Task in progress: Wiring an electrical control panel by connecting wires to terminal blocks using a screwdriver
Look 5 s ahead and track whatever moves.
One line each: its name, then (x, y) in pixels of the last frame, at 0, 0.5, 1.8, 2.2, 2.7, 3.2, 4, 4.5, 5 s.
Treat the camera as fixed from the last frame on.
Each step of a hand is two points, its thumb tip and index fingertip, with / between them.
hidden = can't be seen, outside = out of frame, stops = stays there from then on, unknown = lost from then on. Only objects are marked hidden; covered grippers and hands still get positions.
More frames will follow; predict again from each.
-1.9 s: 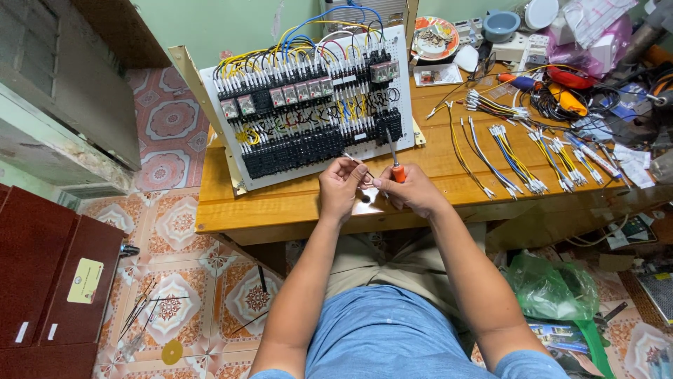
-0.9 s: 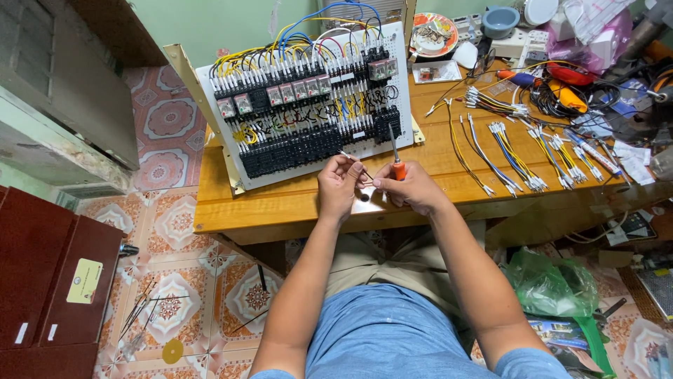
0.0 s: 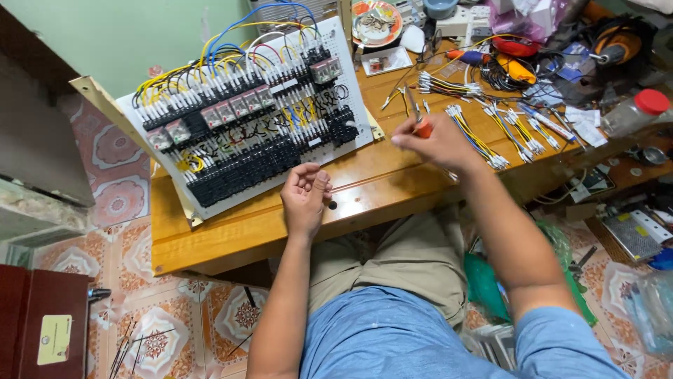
screwdriver with orange and blue handle: (422, 127) (484, 59) (479, 72) (460, 77) (454, 78) (457, 68) (213, 165) hidden hidden
short dark wire with white ends: (401, 135) (454, 74) (446, 85) (440, 81) hidden hidden hidden hidden hidden
left hand: (325, 172)/(318, 166) (330, 174)/(329, 174) (328, 175)/(328, 177) (328, 175)/(328, 178) (329, 176)/(330, 177) (327, 177)/(327, 175) (185, 171)/(174, 173) (180, 171)/(176, 174) (183, 166)/(184, 177)
right hand: (395, 147)/(394, 139) (467, 74)/(471, 73) (466, 85)/(469, 81) (448, 94)/(464, 82) (450, 92)/(456, 86) (463, 82)/(460, 60) (225, 169)/(218, 162) (169, 163)/(171, 167) (137, 189)/(137, 180)

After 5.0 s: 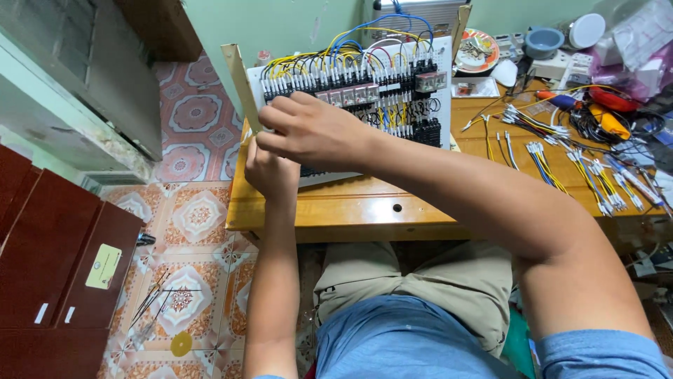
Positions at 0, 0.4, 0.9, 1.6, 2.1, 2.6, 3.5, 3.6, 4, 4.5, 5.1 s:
left hand: (284, 139)/(284, 148) (289, 138)/(287, 146) (281, 169)/(278, 175) (278, 174)/(274, 177) (277, 176)/(273, 177) (280, 152)/(275, 150) (285, 130)/(279, 123) (284, 134)/(277, 126) (274, 139)/(279, 139) (277, 140)/(278, 138) (280, 141)/(281, 140)
right hand: (267, 145)/(270, 137) (261, 126)/(259, 126) (254, 133)/(242, 135) (261, 122)/(262, 118) (267, 123)/(250, 114) (263, 124)/(252, 121) (267, 128)/(253, 121) (271, 127)/(255, 122) (281, 141)/(285, 121) (283, 152)/(286, 140) (275, 180)/(270, 175)

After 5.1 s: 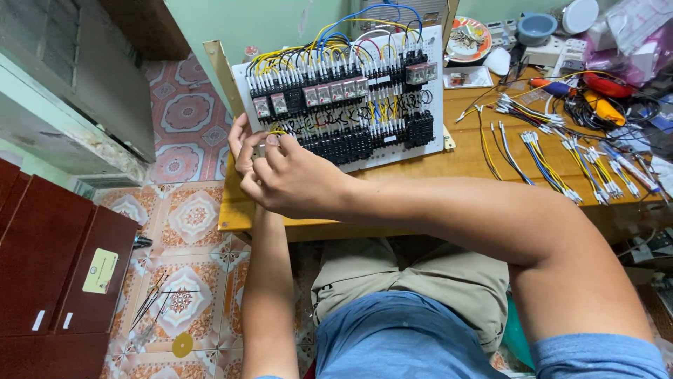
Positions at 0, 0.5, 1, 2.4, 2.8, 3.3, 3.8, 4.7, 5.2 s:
screwdriver with orange and blue handle: hidden hidden hidden hidden hidden hidden (341, 127) (438, 178) (438, 182)
short yellow wire with white ends: (276, 134) (279, 133) (276, 133) (238, 133) (239, 132) (240, 133) (237, 138) (416, 180) (414, 185)
left hand: (271, 139)/(272, 137) (258, 141)/(266, 127) (243, 137)/(250, 135) (237, 137)/(238, 139) (233, 139)/(236, 140) (235, 140)/(237, 141) (231, 149)/(232, 150) (414, 180)/(412, 178) (406, 180)/(404, 175)
right hand: (266, 180)/(260, 175) (261, 188)/(253, 180) (259, 189)/(253, 184) (261, 172)/(249, 171) (262, 172)/(247, 170) (262, 175)/(249, 172) (352, 145)/(368, 126) (421, 186)/(419, 184) (424, 192)/(428, 199)

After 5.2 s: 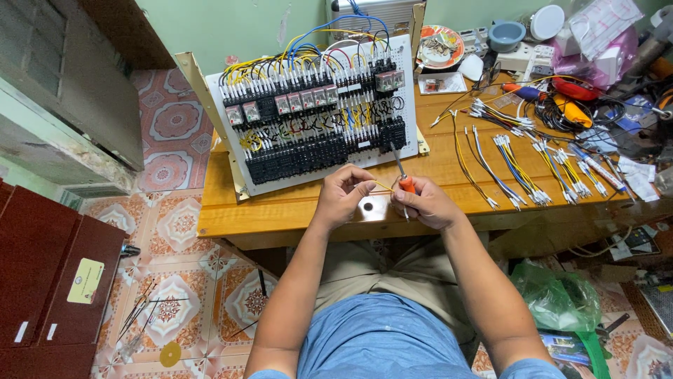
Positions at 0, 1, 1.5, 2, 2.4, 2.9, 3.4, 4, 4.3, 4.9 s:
screwdriver with orange and blue handle: (406, 183) (393, 192) (398, 192) (398, 194) (398, 196) (404, 196) (405, 183) (405, 183) (404, 182) (409, 177)
short yellow wire with white ends: (383, 187) (371, 207) (378, 211) (377, 215) (380, 215) (378, 208) (375, 192) (372, 192) stops
left hand: (375, 182)/(373, 177) (368, 203)/(358, 202) (370, 211)/(363, 207) (367, 205)/(360, 206) (370, 215)/(359, 216) (361, 188)/(358, 197) (351, 176)/(351, 187) (349, 172)/(347, 184) (340, 170)/(342, 181) (336, 170)/(343, 178)
right hand: (393, 194)/(398, 200) (380, 217)/(386, 212) (382, 218)/(388, 211) (383, 219)/(389, 215) (384, 218)/(392, 217) (389, 211)/(398, 219) (388, 199)/(394, 202) (381, 200)/(390, 198) (381, 200)/(387, 198) (386, 192)/(389, 190)

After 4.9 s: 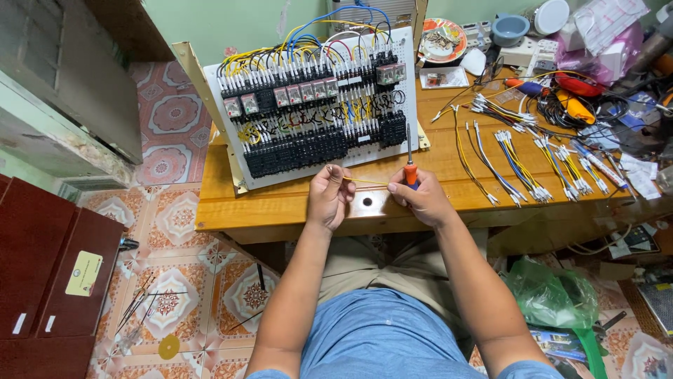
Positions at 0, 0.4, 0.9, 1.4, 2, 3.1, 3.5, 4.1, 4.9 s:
screwdriver with orange and blue handle: (410, 173) (411, 174) (406, 176) (407, 176) (405, 176) (407, 174) (407, 174) (407, 173) (395, 178)
left hand: (336, 165)/(343, 173) (347, 170)/(345, 169) (348, 169)/(344, 169) (361, 175)/(357, 172) (359, 172)/(355, 173) (356, 172)/(355, 171) (356, 170)/(354, 169) (358, 171)/(358, 173) (356, 168)/(353, 170)

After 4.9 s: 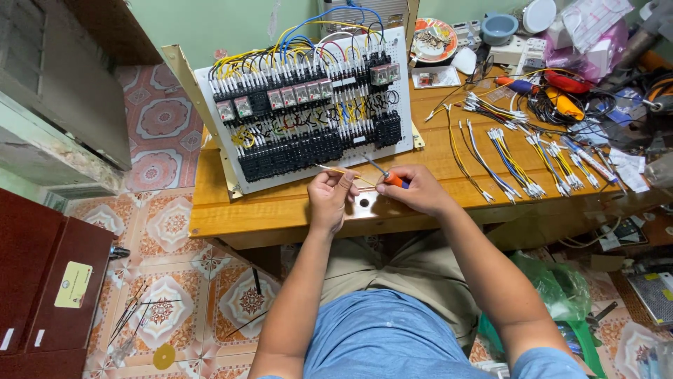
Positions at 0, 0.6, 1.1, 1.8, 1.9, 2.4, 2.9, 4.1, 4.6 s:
screwdriver with orange and blue handle: (392, 179) (489, 112) (541, 99) (575, 163) (575, 162) (576, 166) (557, 160) (570, 140) (390, 128)
short yellow wire with white ends: (365, 183) (470, 120) (518, 114) (554, 165) (554, 165) (556, 168) hidden hidden hidden
left hand: (352, 169)/(349, 172) (364, 178)/(359, 170) (368, 181)/(366, 178) (370, 183)/(367, 180) (370, 183)/(367, 180) (370, 182)/(366, 180) (367, 183)/(365, 180) (354, 178)/(351, 173) (226, 145)/(222, 142)
right hand: (377, 191)/(382, 192) (473, 128)/(476, 123) (523, 113)/(529, 109) (556, 171)/(565, 169) (557, 170)/(566, 168) (558, 174)/(568, 172) (542, 167)/(561, 173) (563, 152)/(577, 135) (405, 128)/(405, 126)

